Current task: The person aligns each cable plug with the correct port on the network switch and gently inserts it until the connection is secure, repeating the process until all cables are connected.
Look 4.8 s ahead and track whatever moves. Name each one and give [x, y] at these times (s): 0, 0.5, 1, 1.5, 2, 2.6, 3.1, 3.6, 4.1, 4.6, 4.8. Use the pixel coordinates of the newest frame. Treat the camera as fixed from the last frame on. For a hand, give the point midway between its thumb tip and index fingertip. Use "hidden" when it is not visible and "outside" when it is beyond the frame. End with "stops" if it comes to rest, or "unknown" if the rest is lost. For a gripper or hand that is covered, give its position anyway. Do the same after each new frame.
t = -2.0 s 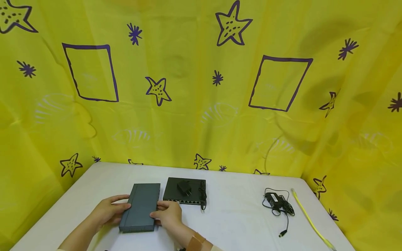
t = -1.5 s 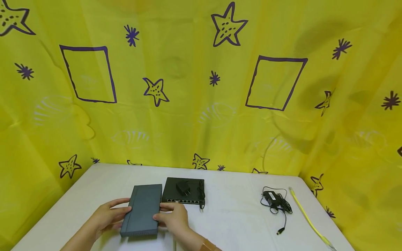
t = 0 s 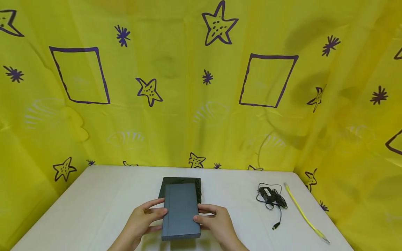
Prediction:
blue-gray network switch: [181, 211] [198, 210] [213, 210] [224, 210] [227, 210] [227, 211] [229, 212] [228, 213] [225, 217] stops
left hand: [168, 206] [184, 205] [200, 206] [210, 206] [214, 207] [215, 211] [217, 213] [216, 213] [208, 211] [167, 183] [161, 182]
right hand: [197, 213] [213, 214] [227, 215] [237, 216] [240, 216] [241, 218] [242, 219] [243, 220] [242, 215] [219, 188] [211, 185]

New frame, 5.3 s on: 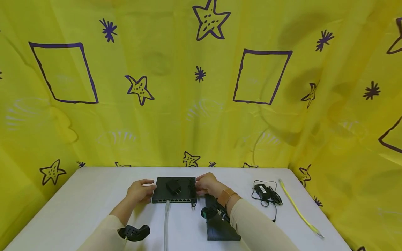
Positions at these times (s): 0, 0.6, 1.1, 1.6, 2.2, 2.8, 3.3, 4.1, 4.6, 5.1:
blue-gray network switch: [220, 223] [220, 223] [220, 223] [220, 223] [220, 223] [220, 223] [220, 223] [220, 223] [221, 215] [222, 214]
black network switch: [175, 190] [175, 189] [169, 190] [158, 190] [147, 190] stops
left hand: [156, 186] [158, 188] [152, 188] [142, 188] [130, 187] [129, 187] [127, 182] [199, 190] [211, 201] [210, 203]
right hand: [198, 184] [199, 187] [193, 187] [183, 186] [171, 187] [169, 187] [181, 180] [234, 191] [236, 208] [235, 207]

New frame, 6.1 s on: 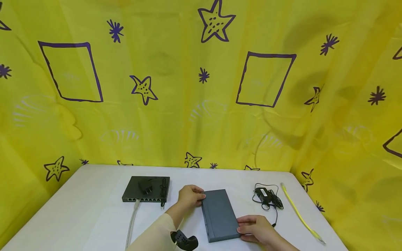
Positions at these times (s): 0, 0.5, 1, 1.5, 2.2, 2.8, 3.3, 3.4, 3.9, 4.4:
blue-gray network switch: [220, 215] [218, 215] [214, 210] [215, 210] [210, 205] [208, 195] stops
left hand: [207, 196] [199, 202] [199, 196] [206, 193] [198, 195] [193, 190] stops
right hand: [240, 228] [240, 217] [244, 212] [241, 221] [238, 204] [232, 192] [234, 198] [238, 201] [267, 218] [275, 228]

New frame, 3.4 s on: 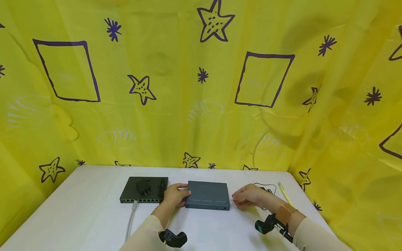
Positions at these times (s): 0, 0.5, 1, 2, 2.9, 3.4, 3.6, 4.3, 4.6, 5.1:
black power adapter with white label and cord: [266, 190] [266, 190] [264, 194] [264, 194] [265, 196] [264, 198] [264, 199] stops
right hand: [236, 201] [266, 218] [273, 228] [260, 224] [244, 219] [239, 218] [237, 218] [234, 218] stops

